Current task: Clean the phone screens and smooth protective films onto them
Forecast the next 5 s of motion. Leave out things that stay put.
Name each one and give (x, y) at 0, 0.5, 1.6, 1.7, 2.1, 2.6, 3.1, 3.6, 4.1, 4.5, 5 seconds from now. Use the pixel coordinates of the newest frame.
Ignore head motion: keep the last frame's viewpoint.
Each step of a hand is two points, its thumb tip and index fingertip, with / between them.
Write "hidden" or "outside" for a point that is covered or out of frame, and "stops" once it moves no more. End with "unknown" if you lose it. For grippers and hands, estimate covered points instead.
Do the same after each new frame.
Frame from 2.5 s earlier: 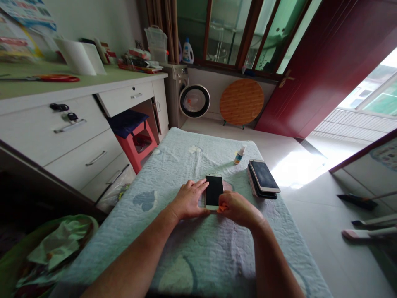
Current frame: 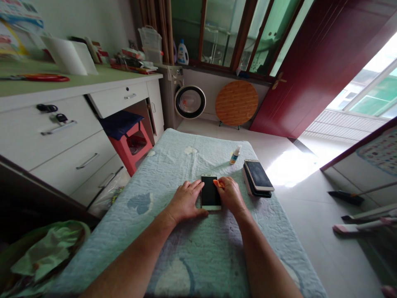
small orange cleaning cloth: (216, 183) (217, 190) (217, 182) (217, 183) (217, 183) (217, 184) (217, 187) (215, 183) (212, 195) (214, 180) (214, 179)
right hand: (217, 183)/(216, 186) (221, 192)/(219, 194) (218, 183)/(218, 186) (218, 183)/(218, 186) (217, 183)/(217, 186) (217, 184)/(217, 187) (219, 188)/(217, 190) (216, 184)/(215, 186) (215, 197)/(214, 199) (217, 180)/(213, 183) (216, 179)/(214, 184)

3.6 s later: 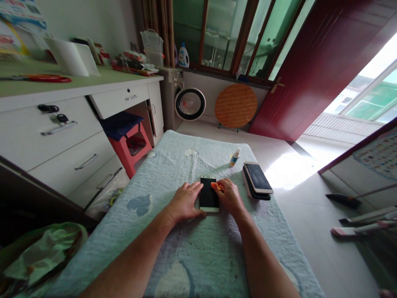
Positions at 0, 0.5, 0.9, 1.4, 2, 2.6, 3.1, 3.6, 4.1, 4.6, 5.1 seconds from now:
small orange cleaning cloth: (215, 185) (212, 197) (214, 182) (214, 181) (208, 179) (209, 178) (214, 179) (209, 178) (212, 179) stops
right hand: (216, 186)/(215, 188) (215, 199)/(214, 201) (217, 182)/(213, 185) (216, 181)/(214, 186) (210, 177)/(208, 181) (212, 177)/(208, 181) (216, 178)/(213, 182) (212, 177)/(209, 181) (215, 178)/(212, 181) (212, 177)/(212, 180) (217, 177)/(215, 179)

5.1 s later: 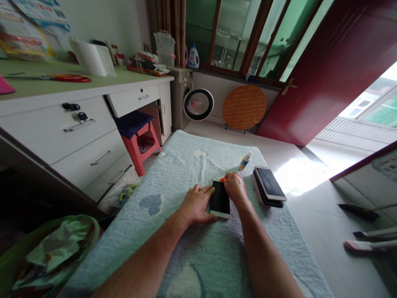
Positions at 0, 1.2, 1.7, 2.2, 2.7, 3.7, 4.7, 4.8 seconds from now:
small orange cleaning cloth: (223, 180) (223, 179) (224, 179) (218, 178) (214, 184) (226, 214) (221, 188) (222, 183)
left hand: (218, 221)/(218, 192) (218, 221)/(217, 193) (220, 221)/(219, 193) (219, 221)/(219, 192) (218, 220)/(214, 183) (216, 220)/(217, 192) stops
right hand: (227, 180)/(224, 182) (224, 179)/(223, 180) (225, 179)/(224, 180) (220, 179)/(217, 181) (214, 184)/(211, 188) (225, 216)/(221, 219) (224, 188)/(219, 189) (223, 183)/(219, 185)

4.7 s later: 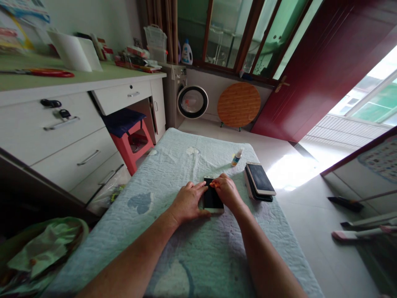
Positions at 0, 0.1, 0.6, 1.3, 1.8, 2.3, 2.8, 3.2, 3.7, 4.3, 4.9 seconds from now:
small orange cleaning cloth: (213, 185) (214, 180) (217, 174) hidden hidden hidden (216, 175) (217, 175) (218, 175) stops
right hand: (216, 185)/(211, 186) (215, 180)/(212, 182) (218, 174)/(216, 178) (207, 174)/(205, 175) (213, 174)/(212, 176) (206, 175)/(205, 175) (216, 174)/(215, 178) (217, 175)/(217, 177) (219, 174)/(219, 178) stops

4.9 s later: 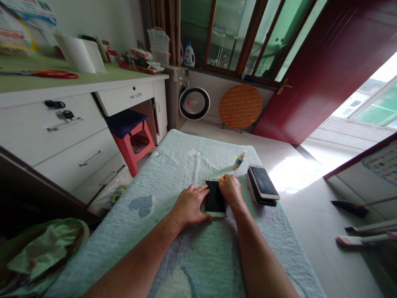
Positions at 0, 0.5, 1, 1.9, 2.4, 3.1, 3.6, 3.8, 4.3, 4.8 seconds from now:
small orange cleaning cloth: (223, 178) (223, 178) (223, 178) (223, 179) (223, 179) (223, 179) (224, 180) (224, 179) (223, 179) (222, 187)
right hand: (223, 179)/(222, 182) (222, 179)/(223, 182) (222, 179)/(223, 182) (222, 179)/(223, 182) (222, 179)/(223, 182) (222, 179)/(223, 182) (223, 178)/(222, 183) (224, 177)/(221, 182) (222, 178)/(222, 183) (223, 189)/(223, 192)

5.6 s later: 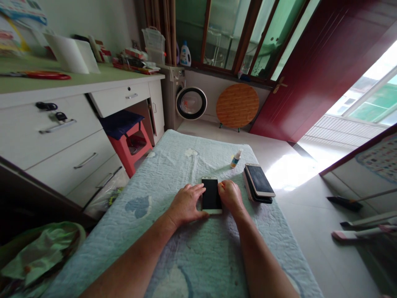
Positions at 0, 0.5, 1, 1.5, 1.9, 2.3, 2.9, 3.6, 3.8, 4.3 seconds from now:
small orange cleaning cloth: (221, 185) (219, 182) (220, 191) (222, 194) (222, 192) (220, 197) (215, 193) (213, 196) (214, 199) (214, 202)
right hand: (221, 184)/(219, 190) (218, 182)/(218, 186) (218, 191)/(220, 196) (221, 196)/(224, 203) (220, 192)/(223, 201) (219, 195)/(223, 202) (214, 192)/(217, 199) (211, 196)/(211, 199) (212, 201)/(209, 201) (215, 205)/(212, 205)

